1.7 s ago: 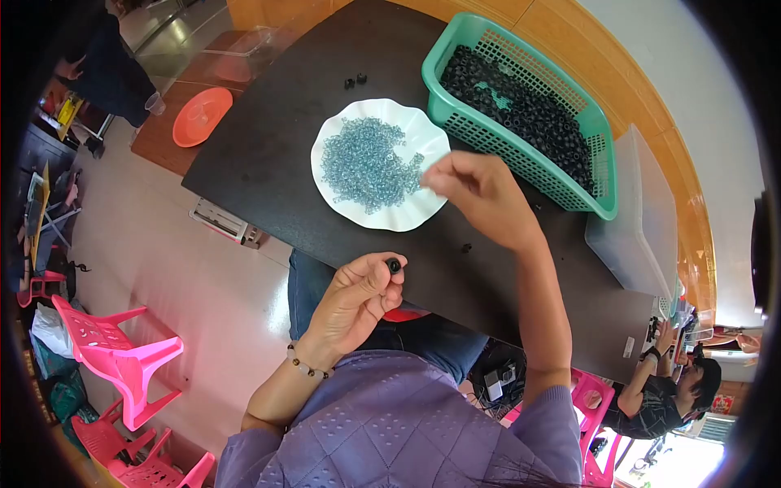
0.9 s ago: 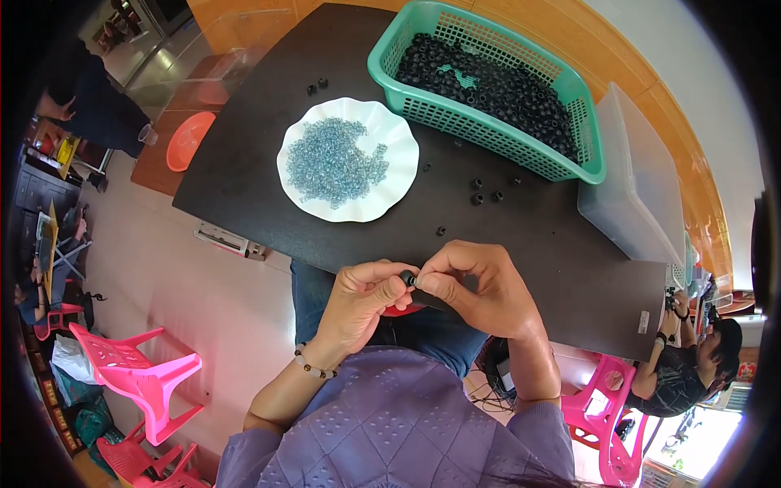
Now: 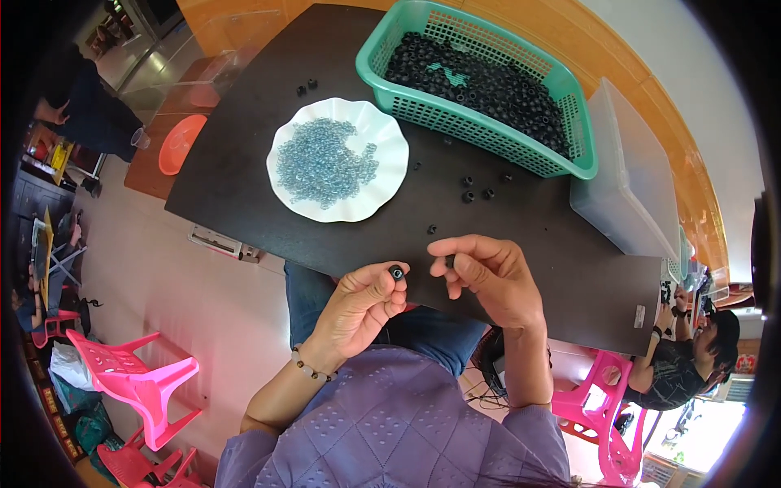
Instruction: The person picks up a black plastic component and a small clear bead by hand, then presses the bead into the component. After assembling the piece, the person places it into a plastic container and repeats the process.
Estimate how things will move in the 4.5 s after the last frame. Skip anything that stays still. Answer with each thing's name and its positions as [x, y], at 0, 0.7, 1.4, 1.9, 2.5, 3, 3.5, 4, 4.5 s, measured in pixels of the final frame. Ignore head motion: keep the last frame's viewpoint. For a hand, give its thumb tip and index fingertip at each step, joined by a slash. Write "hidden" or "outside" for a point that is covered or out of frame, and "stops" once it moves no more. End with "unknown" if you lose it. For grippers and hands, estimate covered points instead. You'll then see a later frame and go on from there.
round black plastic component: [395, 272] [406, 279] [411, 281] [418, 285] [422, 288] [423, 290] [426, 302] [429, 311] [429, 316]
small clear bead: [397, 273] [408, 280] [412, 281] [420, 287] hidden hidden hidden hidden hidden
small black plastic insert: [449, 261] [452, 279] [455, 281] [454, 284] [434, 292] [431, 297] [434, 304] [438, 313] [438, 316]
left hand: [383, 274]/[403, 265] [393, 277]/[411, 271] [398, 280]/[414, 274] [404, 283]/[420, 280] [407, 288]/[419, 287] [408, 289]/[421, 284] [411, 300]/[420, 297] [414, 311]/[428, 306] [415, 320]/[429, 305]
right hand: [456, 254]/[436, 249] [464, 278]/[447, 261] [466, 277]/[452, 269] [465, 277]/[456, 282] [444, 285]/[443, 290] [438, 287]/[439, 292] [440, 301]/[428, 275] [453, 317]/[411, 295] [454, 321]/[412, 303]

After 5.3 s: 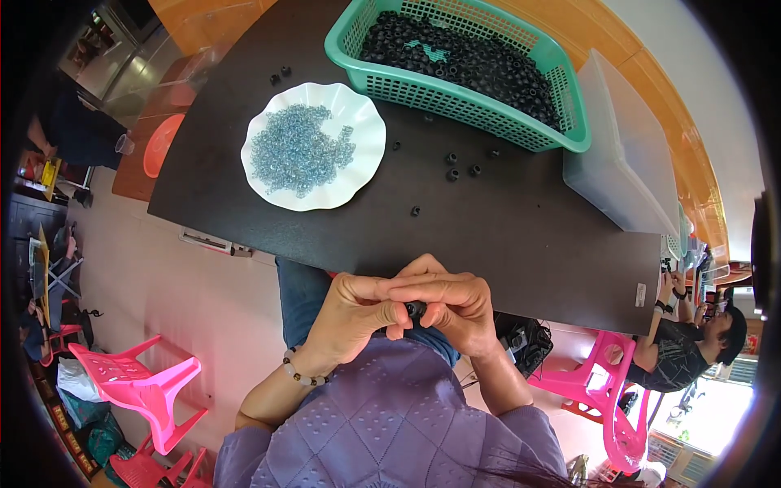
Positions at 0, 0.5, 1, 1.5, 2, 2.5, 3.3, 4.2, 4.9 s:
round black plastic component: [415, 310] [416, 318] [410, 297] [413, 303] [413, 300] [408, 282] [419, 277] hidden hidden
left hand: [403, 311]/[417, 299] [409, 318]/[412, 313] [398, 296]/[409, 294] [403, 304]/[408, 300] [405, 303]/[411, 294] [398, 290]/[403, 285] [406, 280]/[411, 277] [418, 242]/[398, 255] [425, 241]/[425, 218]
right hand: [429, 321]/[396, 289] [424, 328]/[398, 306] [449, 298]/[389, 281] [439, 304]/[391, 284] [428, 300]/[395, 288] [443, 283]/[404, 247] [420, 297]/[415, 259] [633, 153]/[635, 151] [599, 65]/[596, 72]

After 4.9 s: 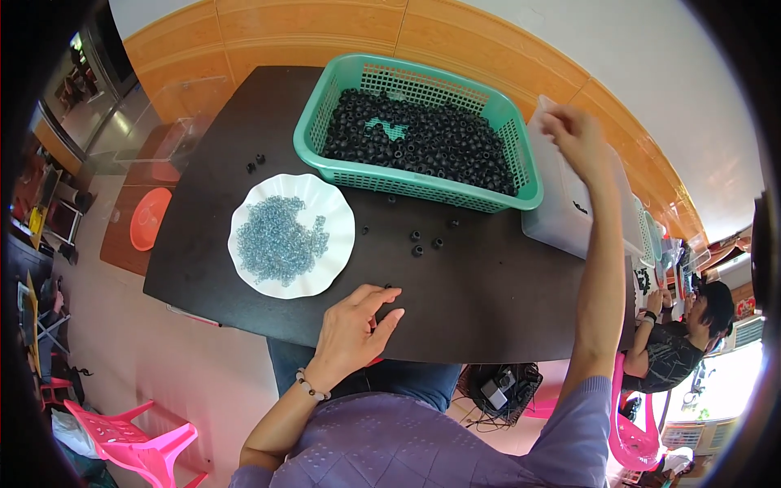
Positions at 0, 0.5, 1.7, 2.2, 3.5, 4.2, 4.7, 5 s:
bunch of small black plastic pieces: hidden hidden [369, 118] [367, 118] hidden hidden [387, 270] [383, 277]
left hand: [401, 314]/[399, 293] [399, 311]/[398, 304] [405, 314]/[400, 311] [405, 314]/[400, 313] [401, 312]/[398, 308] [401, 313]/[397, 308] [401, 312]/[392, 310] [401, 309]/[394, 302]
right hand: [547, 119]/[546, 126] [405, 131]/[399, 125] [367, 128]/[365, 116] [374, 120]/[368, 116] [377, 128]/[389, 131] [394, 112]/[402, 117] [392, 273]/[391, 267] [405, 267]/[396, 254]

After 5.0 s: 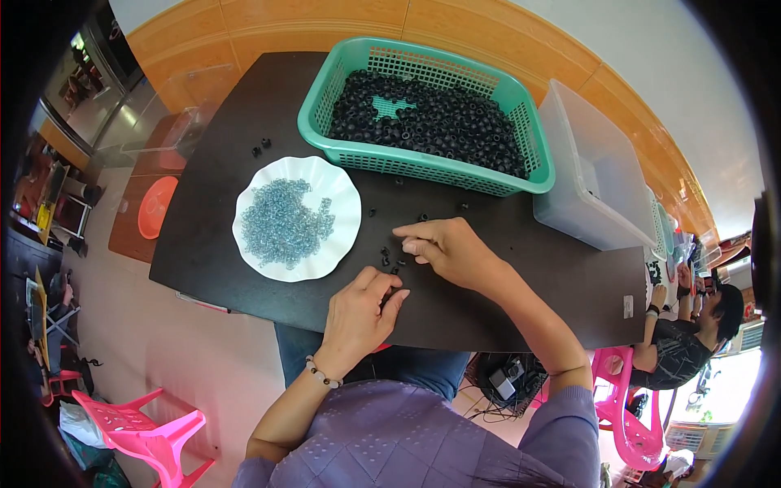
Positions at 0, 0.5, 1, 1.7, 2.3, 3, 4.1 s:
round black plastic component: hidden [408, 259] [418, 257] [426, 294] [404, 327] [400, 331] [372, 328]
left hand: [406, 293]/[399, 286] [403, 293]/[402, 281] [399, 293]/[402, 281] [403, 311]/[402, 282] [403, 333]/[408, 311] [393, 336]/[403, 320] [361, 332]/[382, 325]
right hand: [411, 249]/[401, 236] [426, 261]/[417, 237] [432, 271]/[424, 248] [429, 301]/[425, 292] [414, 334]/[406, 320] [404, 348]/[400, 318] [420, 289]/[414, 274]

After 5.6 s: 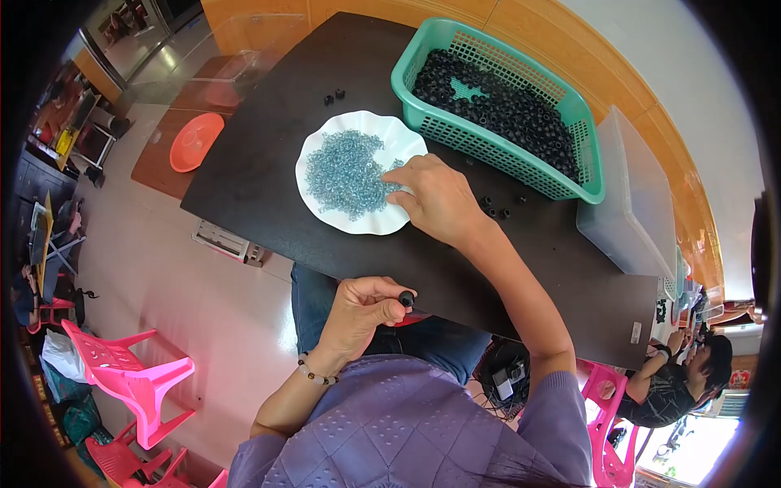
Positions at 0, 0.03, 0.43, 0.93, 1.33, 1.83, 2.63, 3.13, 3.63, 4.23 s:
round black plastic component: [406, 298] [404, 298] [400, 289] [397, 283] [323, 243] [317, 245] [327, 253] [394, 272] [411, 278] [407, 273]
small clear bead: hidden hidden hidden hidden hidden hidden [370, 191] [408, 270] [417, 279] [408, 275]
left hand: [400, 307]/[408, 294] [400, 307]/[407, 294] [392, 292]/[407, 283] [392, 288]/[402, 279] [332, 250]/[324, 239] [324, 252]/[318, 243] [319, 257]/[335, 248] [379, 277]/[400, 267] [400, 281]/[415, 268] [399, 272]/[407, 285]
right hand: [398, 196]/[390, 178] [398, 196]/[390, 179] [397, 188]/[392, 185] [414, 156]/[409, 153] [332, 208]/[325, 197] [328, 223]/[327, 211] [381, 189]/[374, 186] [413, 274]/[405, 262] [424, 287]/[421, 266] [494, 237]/[490, 226]

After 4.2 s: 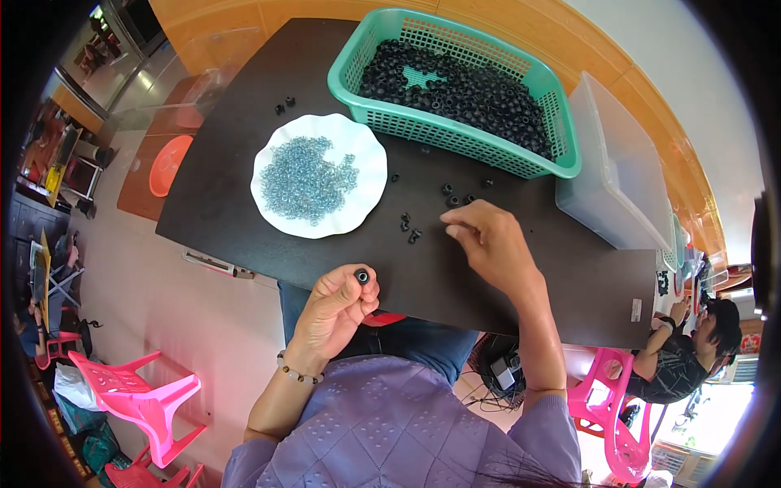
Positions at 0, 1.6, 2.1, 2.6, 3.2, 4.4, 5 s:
round black plastic component: [361, 276] [365, 273] [369, 272] [399, 243] [401, 252] [408, 278] [405, 284]
small clear bead: [362, 277] [366, 274] [370, 273] [402, 243] [403, 252] hidden hidden
small black plastic insert: [416, 233] [445, 242] [448, 245] [436, 241] [428, 250] [429, 268] [419, 286]
left hand: [350, 275]/[365, 288] [354, 272]/[369, 283] [357, 271]/[371, 284] [390, 247]/[410, 241] [388, 252]/[405, 252] [395, 281]/[410, 273] [393, 289]/[405, 281]
right hand: [460, 226]/[454, 215] [452, 240]/[438, 228] [461, 239]/[452, 238] [446, 240]/[443, 235] [435, 258]/[434, 246] [439, 270]/[436, 260] [429, 289]/[425, 277]

